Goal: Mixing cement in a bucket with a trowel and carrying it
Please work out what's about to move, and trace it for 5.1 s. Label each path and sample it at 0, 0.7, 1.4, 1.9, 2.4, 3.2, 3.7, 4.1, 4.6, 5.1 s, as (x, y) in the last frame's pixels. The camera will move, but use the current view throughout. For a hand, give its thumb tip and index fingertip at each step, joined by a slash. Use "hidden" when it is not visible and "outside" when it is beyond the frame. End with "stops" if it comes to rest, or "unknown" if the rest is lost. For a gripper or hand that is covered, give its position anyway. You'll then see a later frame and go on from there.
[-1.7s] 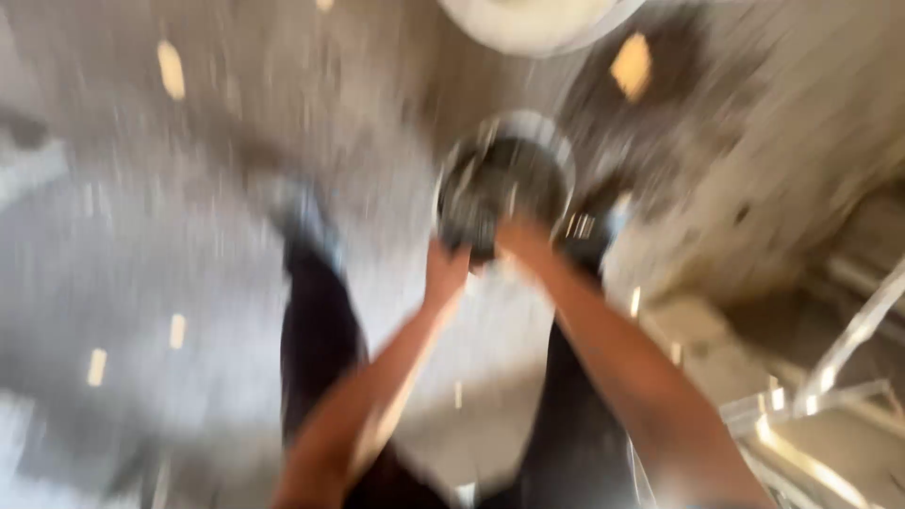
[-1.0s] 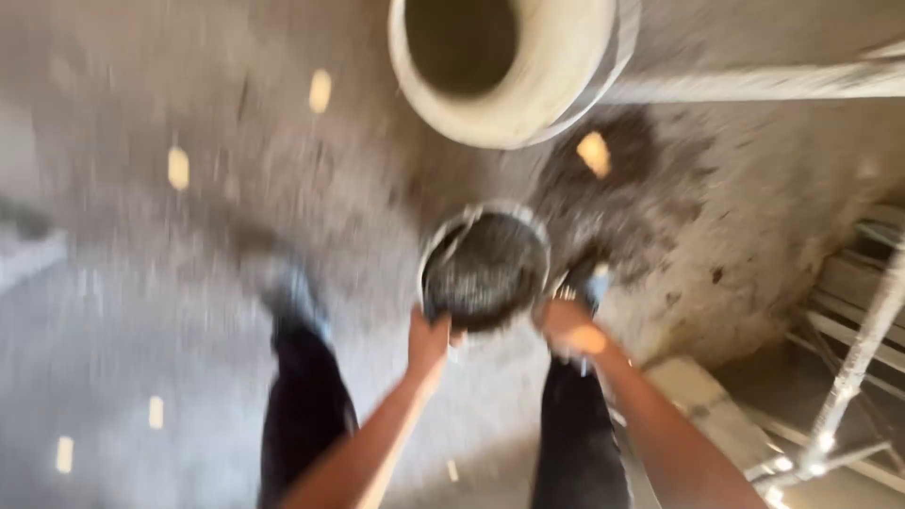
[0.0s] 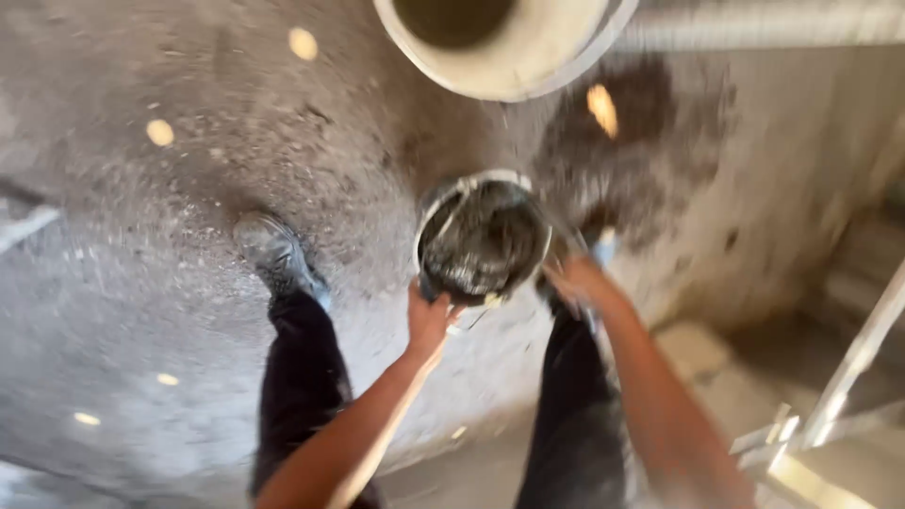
small bucket of wet cement: (482, 238) (446, 216) (469, 242) (466, 227) (471, 241) (482, 232) (465, 223) (450, 219) (481, 207) (482, 196)
metal trowel: (563, 247) (485, 226) (497, 242) (613, 333) (577, 338) (678, 393) (503, 270) (458, 253) (469, 247) (479, 243)
left hand: (451, 294)/(427, 279) (413, 271)/(409, 275) (450, 320)/(406, 289) (459, 289)/(462, 291) (486, 287)/(452, 295) (417, 284)/(408, 267) (398, 264)/(378, 260) (391, 241)/(376, 247) (420, 219)/(413, 246) (422, 216)/(430, 245)
right hand: (532, 271)/(553, 296) (484, 265)/(497, 260) (460, 266)/(467, 276) (570, 359)/(573, 387) (541, 379)/(546, 406) (638, 424)/(622, 419) (506, 329)/(516, 312) (458, 292)/(476, 292) (469, 280)/(487, 284) (486, 296)/(494, 294)

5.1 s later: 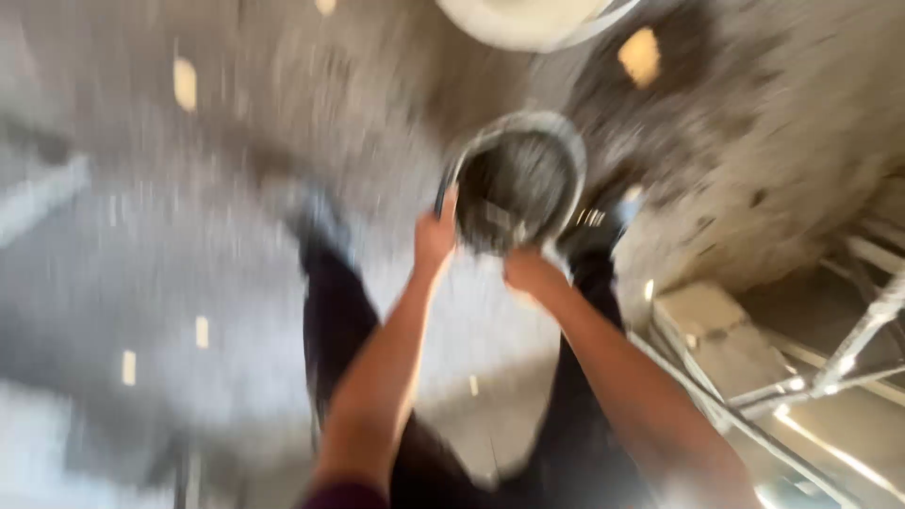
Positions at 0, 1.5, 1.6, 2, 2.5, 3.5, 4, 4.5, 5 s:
small bucket of wet cement: (515, 184) (494, 213) (496, 191) (515, 209) (514, 211) (519, 183) (521, 181) (534, 181) (527, 190)
metal trowel: (506, 229) (523, 243) (550, 239) (558, 245) (565, 239) (528, 209) (525, 219) (533, 216) (527, 231)
left hand: (453, 202)/(459, 231) (434, 217)/(431, 226) (435, 218)/(435, 227) (453, 230)/(459, 240) (464, 236)/(469, 249) (454, 211)/(440, 217) (493, 224)/(469, 237) (524, 232)/(486, 220) (519, 233)/(480, 222)
right hand: (510, 283)/(518, 281) (519, 268)/(532, 267) (538, 266)/(558, 270) (545, 290)/(553, 275) (554, 277)/(566, 270) (528, 230)/(530, 237) (510, 267)/(523, 278) (524, 270)/(533, 268) (513, 268)/(526, 267)

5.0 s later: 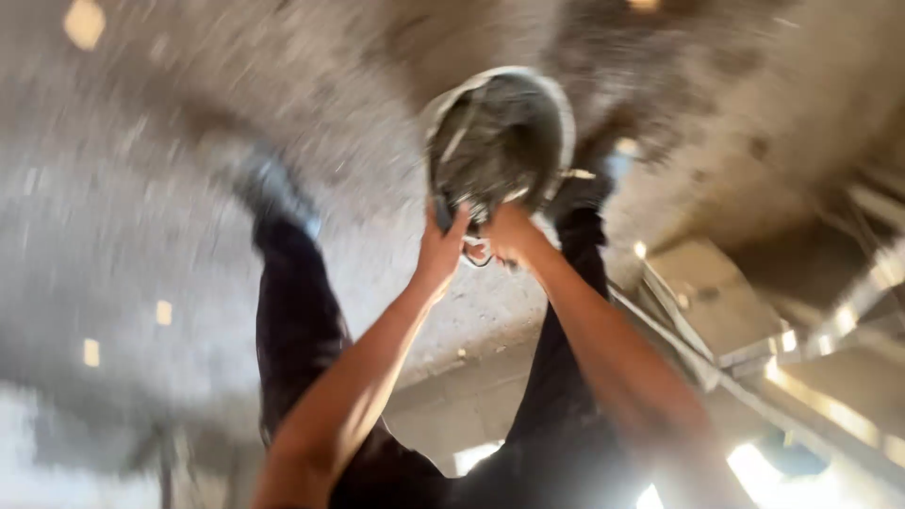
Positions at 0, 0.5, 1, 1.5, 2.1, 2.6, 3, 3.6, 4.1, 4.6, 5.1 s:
small bucket of wet cement: (499, 147) (507, 153) (479, 153) (490, 135) (490, 146) (489, 163) (489, 139) (495, 162) (484, 158) (478, 155) (459, 155)
metal trowel: (506, 195) (520, 205) (501, 205) (519, 189) (528, 201) (528, 205) (503, 188) (555, 222) (557, 219) (535, 158) (502, 179)
left hand: (488, 198)/(447, 184) (477, 186)/(448, 179) (443, 191)/(426, 190) (458, 179)/(437, 178) (462, 171)/(439, 175) (464, 201)/(440, 197) (471, 198)/(446, 193) (466, 199)/(448, 198) (446, 184)/(422, 185) (431, 153)/(400, 153) (394, 161)/(357, 156)
right hand: (490, 236)/(504, 234) (507, 237)/(519, 238) (492, 255)/(507, 245) (515, 224)/(528, 225) (529, 239)/(538, 236) (533, 249)/(531, 259) (493, 247)/(509, 259) (542, 267)/(552, 272) (531, 260)/(545, 252) (533, 215)/(534, 220) (525, 218)/(528, 220)

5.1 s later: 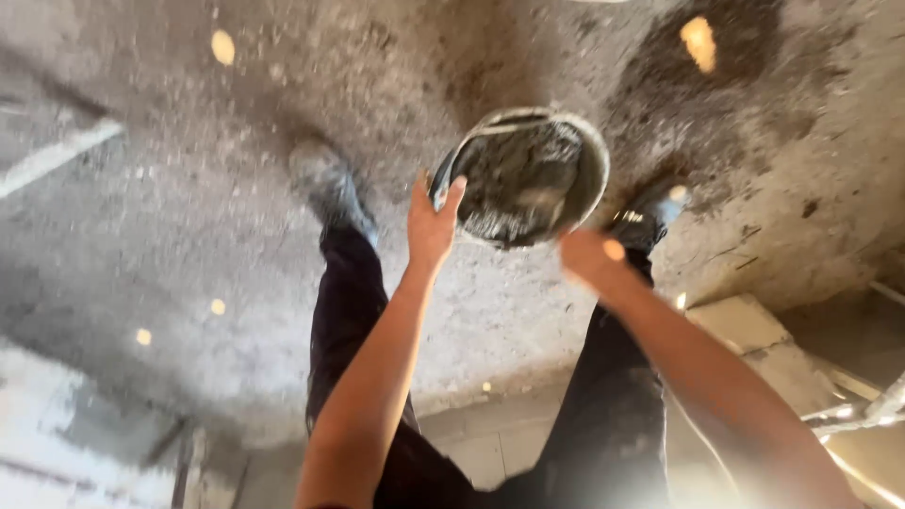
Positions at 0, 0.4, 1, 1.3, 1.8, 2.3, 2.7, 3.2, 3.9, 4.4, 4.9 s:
small bucket of wet cement: (527, 178) (519, 187) (542, 197) (545, 185) (539, 211) (532, 184) stops
metal trowel: (552, 209) (546, 199) (539, 221) (610, 250) (662, 329) (532, 200) (536, 217) (552, 225) (508, 225) (531, 206) (502, 202)
left hand: (467, 179)/(425, 174) (445, 214)/(419, 205) (467, 208)/(453, 223) (517, 232)/(501, 240) (548, 305)/(527, 272) (369, 402)/(352, 369) (361, 381)/(343, 363) (360, 374)/(343, 365) (365, 370)/(345, 361) (374, 372)/(353, 366) (352, 381)/(336, 360)
right hand: (573, 249)/(574, 252) (548, 248)/(548, 241) (535, 248)/(533, 263) (563, 290)/(566, 319) (623, 351)/(603, 366) (512, 222)/(509, 242) (524, 233)/(514, 262) (536, 221)/(532, 255) (491, 222)/(494, 234) (512, 252)/(512, 258) (472, 226)/(483, 210)

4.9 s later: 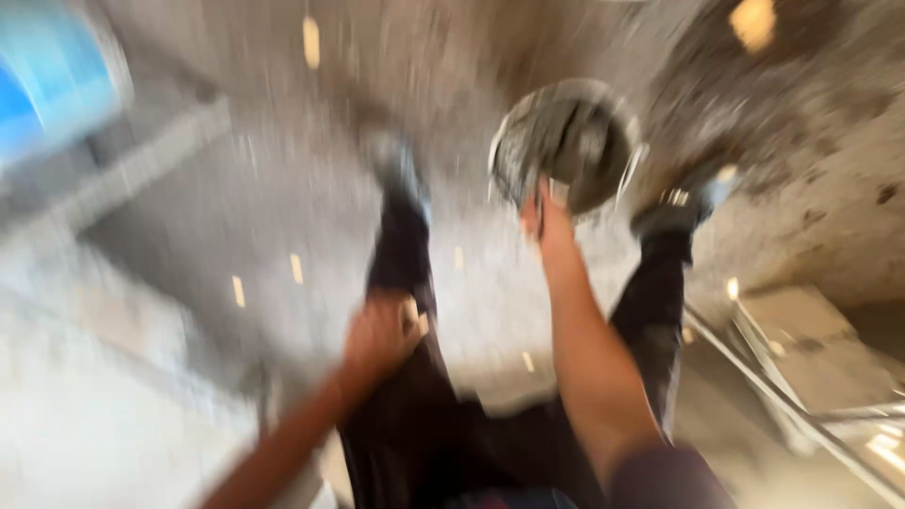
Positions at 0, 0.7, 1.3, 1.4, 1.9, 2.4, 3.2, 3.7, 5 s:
metal trowel: (554, 184) (589, 203) (577, 197) (599, 224) (585, 188) (550, 152) (602, 219) (591, 199) (592, 238)
left hand: (420, 327)/(408, 310) (426, 326)/(415, 320) (425, 325)/(415, 317) (428, 330)/(415, 325) (428, 329)/(416, 322) (416, 324)/(402, 316) (429, 327)/(417, 321) (426, 327)/(414, 319) (424, 339)/(415, 335)
right hand: (527, 205)/(537, 191) (572, 223)/(564, 243) (566, 216)/(554, 233) (589, 250)/(584, 270) (575, 201)/(557, 211) (539, 174)/(529, 188) (593, 257)/(580, 272) (581, 215)/(563, 230) (577, 273)/(573, 294)

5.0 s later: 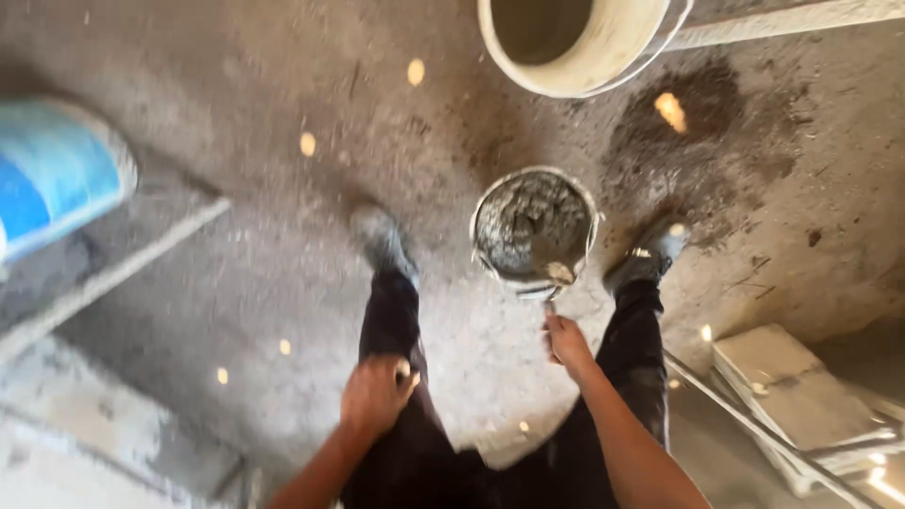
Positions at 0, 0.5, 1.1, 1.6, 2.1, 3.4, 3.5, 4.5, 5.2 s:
metal trowel: (557, 277) (524, 267) (514, 263) (503, 217) (540, 210) (529, 233) (539, 253) (639, 286) hidden
left hand: (414, 382)/(406, 379) (409, 372)/(397, 362) (409, 380)/(398, 379) (410, 381)/(399, 372) (415, 377)/(403, 372) (415, 382)/(406, 376) (415, 377)/(405, 368) (561, 319)/(548, 286) (528, 227)/(500, 208)
right hand: (548, 309)/(547, 330) (520, 286)/(506, 295) (514, 280)/(496, 291) (499, 232)/(490, 254) (541, 232)/(551, 248) (528, 248)/(519, 263) (538, 268)/(528, 281) (618, 321)/(639, 345) (702, 42)/(694, 73)

